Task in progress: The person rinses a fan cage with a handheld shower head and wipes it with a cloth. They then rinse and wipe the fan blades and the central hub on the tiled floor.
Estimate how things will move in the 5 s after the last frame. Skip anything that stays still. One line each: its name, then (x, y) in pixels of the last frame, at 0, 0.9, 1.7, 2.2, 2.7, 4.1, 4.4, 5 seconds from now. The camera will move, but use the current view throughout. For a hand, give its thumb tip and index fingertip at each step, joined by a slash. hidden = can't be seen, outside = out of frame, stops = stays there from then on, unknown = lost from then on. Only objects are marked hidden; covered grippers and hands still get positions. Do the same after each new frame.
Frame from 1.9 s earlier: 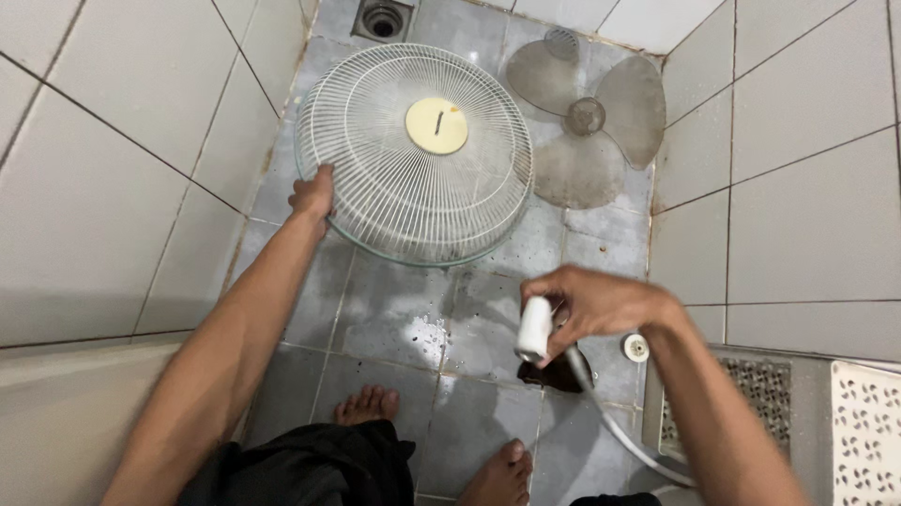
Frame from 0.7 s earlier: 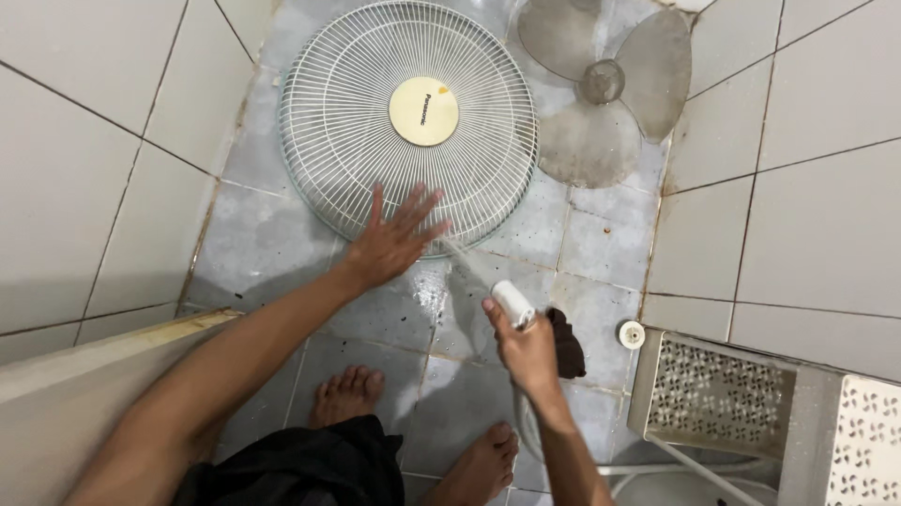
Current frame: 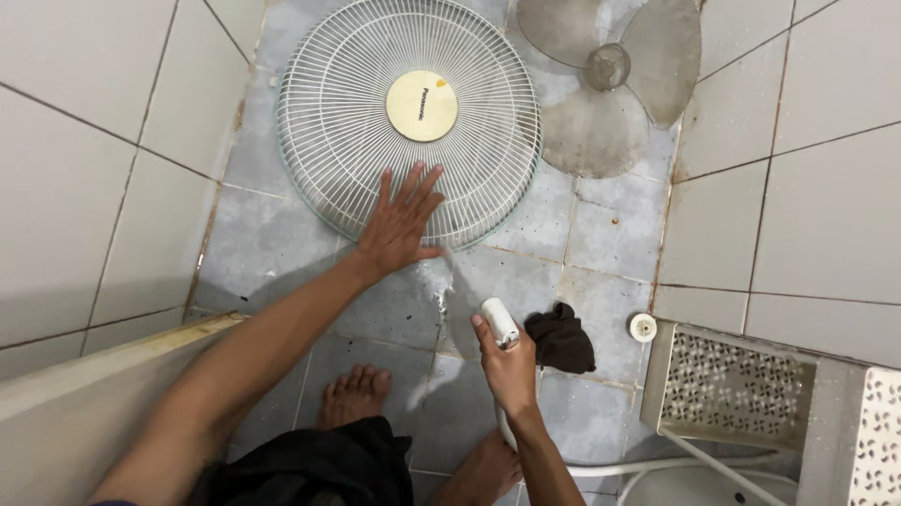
white wire fan cage with blue rim: (412, 118) (422, 110) (407, 135) (397, 149) (399, 148) (414, 144) (410, 158) (410, 158)
white handheld shower head with hose: (500, 322) (588, 301) (559, 283) (539, 283) (538, 284) (467, 329) (506, 323) (565, 382)
left hand: (437, 257)/(435, 202) (431, 250)/(437, 212) (446, 218)/(436, 154) (424, 166)/(418, 119) (441, 183)/(446, 140) (266, 79)/(269, 110) (367, 136)/(331, 92) (296, 184)/(252, 172)
right hand: (476, 318)/(478, 337) (565, 288)/(558, 305) (528, 280)/(533, 310) (508, 278)/(511, 307) (510, 281)/(507, 305) (436, 336)/(440, 334) (476, 317)/(473, 330) (542, 377)/(536, 391)

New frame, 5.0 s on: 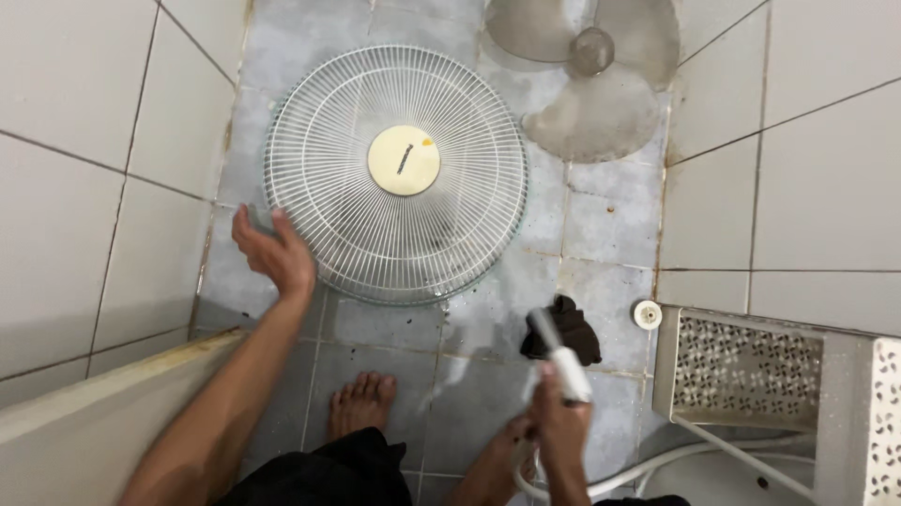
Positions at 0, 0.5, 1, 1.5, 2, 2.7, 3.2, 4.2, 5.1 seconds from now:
white wire fan cage with blue rim: (398, 170) (398, 170) (398, 170) (414, 133) (426, 134) (444, 140) (415, 123) (340, 67) (414, 164)
white handheld shower head with hose: (570, 377) (517, 420) (523, 352) (505, 355) (400, 411) (388, 383) (574, 362) (524, 358) (501, 339)
left hand: (286, 205)/(243, 198) (442, 374)/(456, 338) (320, 258)/(293, 255) (282, 200)/(321, 210) (311, 208)/(338, 217) (327, 207)/(364, 217) (248, 154)/(298, 160) (318, 127)/(343, 147) (401, 225)/(416, 229)
right hand: (547, 374)/(542, 388) (498, 415)/(497, 436) (494, 349)/(496, 362) (476, 359)/(476, 377) (404, 424)/(400, 417) (379, 393)/(389, 380) (552, 351)/(548, 369) (499, 358)/(499, 373) (477, 346)/(485, 365)

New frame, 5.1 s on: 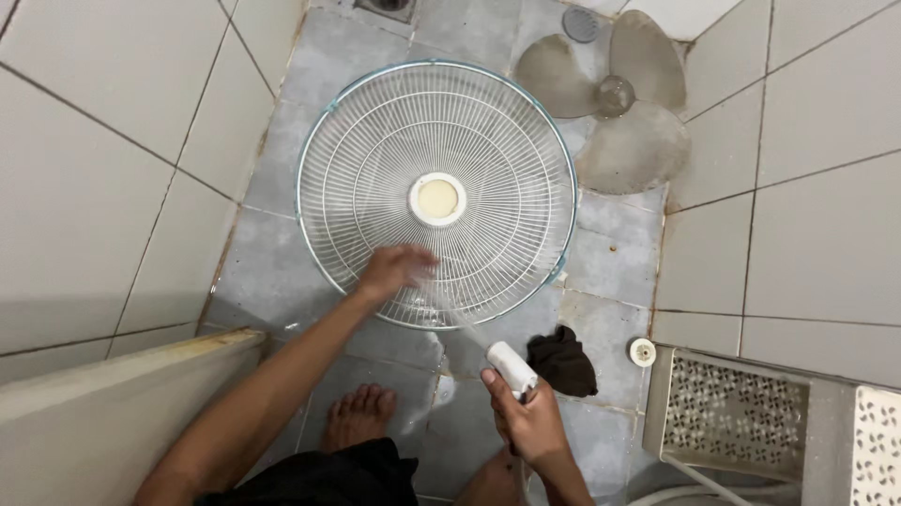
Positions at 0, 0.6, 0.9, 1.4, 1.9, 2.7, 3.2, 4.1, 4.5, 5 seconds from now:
white wire fan cage with blue rim: (438, 195) (438, 195) (438, 195) (438, 195) (432, 191) (435, 194) (424, 185) (443, 241) (444, 242) (441, 254)
white handheld shower head with hose: (512, 370) (509, 362) (486, 374) (515, 321) (511, 215) (506, 222) (480, 238) (494, 245) (620, 237) (523, 173)
left hand: (417, 251)/(430, 256) (372, 217)/(414, 227) (362, 222)/(400, 222) (429, 241)/(409, 192) (438, 249)/(429, 214) (428, 180)/(428, 163) (396, 197)/(356, 148) (326, 150)/(329, 154) (338, 170)/(321, 168) (341, 171)/(328, 178)
right hand: (488, 375)/(495, 394) (491, 375)/(497, 394) (466, 391)/(469, 396) (500, 340)/(498, 355) (494, 249)/(504, 271) (483, 257)/(484, 275) (459, 275)/(465, 295) (474, 276)/(479, 297) (635, 270)/(618, 267) (570, 379)/(585, 364)

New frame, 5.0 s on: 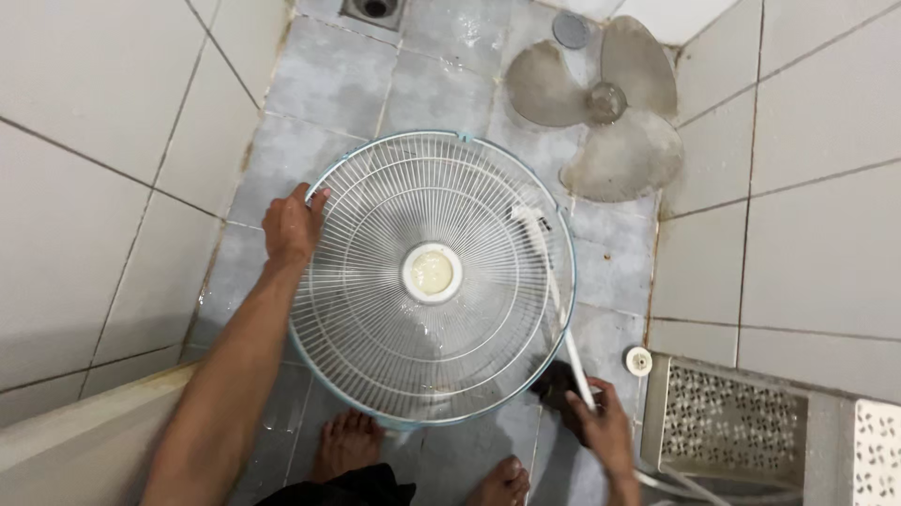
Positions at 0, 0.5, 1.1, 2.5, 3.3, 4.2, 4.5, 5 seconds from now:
white wire fan cage with blue rim: (432, 275) (402, 296) (407, 332) (420, 375) (402, 363) (448, 223) (425, 176) (452, 183)
white handheld shower head with hose: (529, 221) (529, 221) (529, 221) (529, 221) (529, 221) (529, 221) (437, 308) (535, 220)
dark brown cloth: (559, 392) (551, 416) (544, 199) (615, 353) (576, 368) (573, 465) (579, 455) (579, 455)
left hand: (326, 191)/(312, 197) (404, 213)/(399, 172) (467, 213)/(453, 208) (518, 257)/(509, 238) (485, 234)/(470, 222) (298, 129)/(285, 144) (247, 155)/(253, 172) (271, 175)/(284, 188)
right hand: (564, 400)/(579, 383) (572, 400)/(573, 397) (524, 213)/(518, 207) (560, 275)/(563, 272) (562, 367)/(563, 368) (567, 427)/(578, 410) (467, 332)/(476, 302) (552, 223)/(561, 202)

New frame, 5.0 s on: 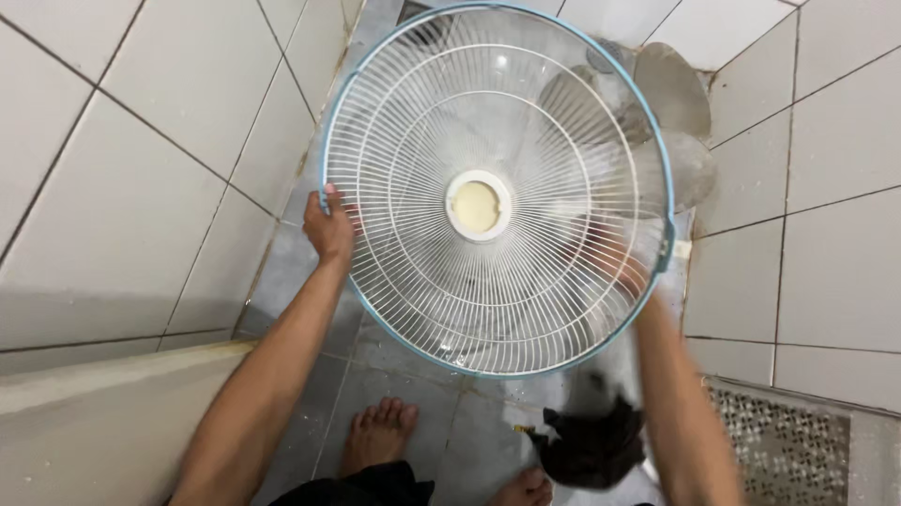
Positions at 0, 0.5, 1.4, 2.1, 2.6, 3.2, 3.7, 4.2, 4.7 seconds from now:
white wire fan cage with blue rim: (490, 194) (483, 256) (466, 280) (466, 280) (468, 282) (463, 287) (466, 289) (466, 288) (454, 294)
white handheld shower head with hose: (570, 218) (719, 219) (510, 316) (525, 315) (529, 316) (535, 320) (541, 335) (551, 330) (561, 344)
left hand: (329, 182)/(338, 195) (364, 193)/(356, 205) (445, 290)/(436, 262) (436, 275)/(437, 273) (450, 313)/(453, 286) (446, 238)/(442, 246) (463, 256)/(461, 239) (467, 308)/(467, 269) (471, 329)/(458, 309)
right hand: (584, 233)/(593, 215) (693, 238)/(692, 234) (500, 322)/(510, 318) (513, 321)/(522, 318) (513, 323)/(522, 321) (518, 322)/(528, 317) (525, 344)/(536, 342) (529, 337)/(536, 332) (540, 344)/(546, 339)

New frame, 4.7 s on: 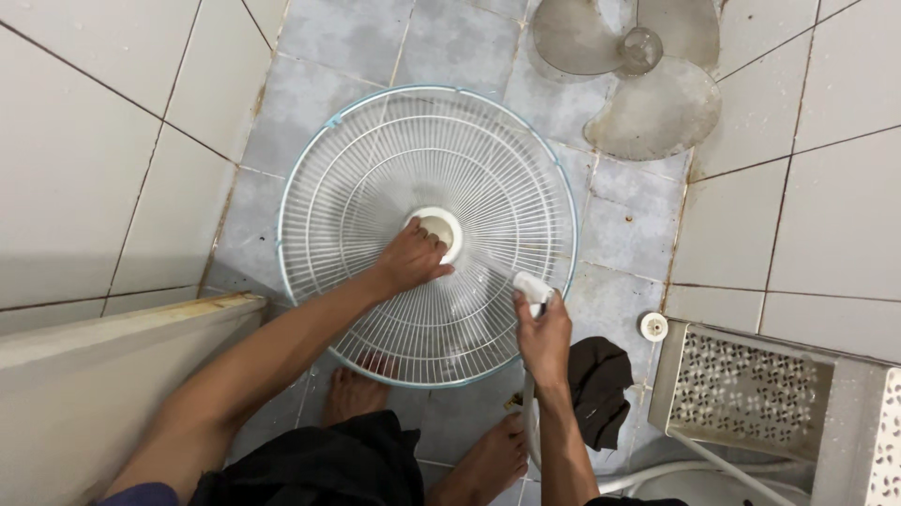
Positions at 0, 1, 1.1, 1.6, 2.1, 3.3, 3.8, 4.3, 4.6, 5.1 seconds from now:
white wire fan cage with blue rim: (429, 236) (370, 152) (391, 191) (364, 172) (337, 172) (373, 186) (370, 172) (381, 171) (406, 165) (411, 169)
white handheld shower head with hose: (534, 291) (619, 303) (601, 304) (572, 301) (521, 346) (483, 338) (488, 270) (454, 297) (457, 289) (475, 290)
left hand: (447, 272)/(435, 251) (396, 109)/(401, 152) (386, 119)/(394, 159) (365, 143)/(375, 176) (354, 146)/(371, 173) (381, 188)/(402, 200) (407, 226)/(432, 237) (405, 231)/(433, 238) (407, 236)/(437, 241) (413, 244)/(450, 250)
right hand: (516, 289)/(523, 283) (605, 323)/(592, 310) (589, 312)/(575, 313) (536, 307)/(534, 326) (499, 345)/(496, 352) (454, 336)/(453, 333) (467, 273)/(471, 265) (437, 302)/(442, 301) (443, 293)/(445, 286) (455, 294)/(459, 278)

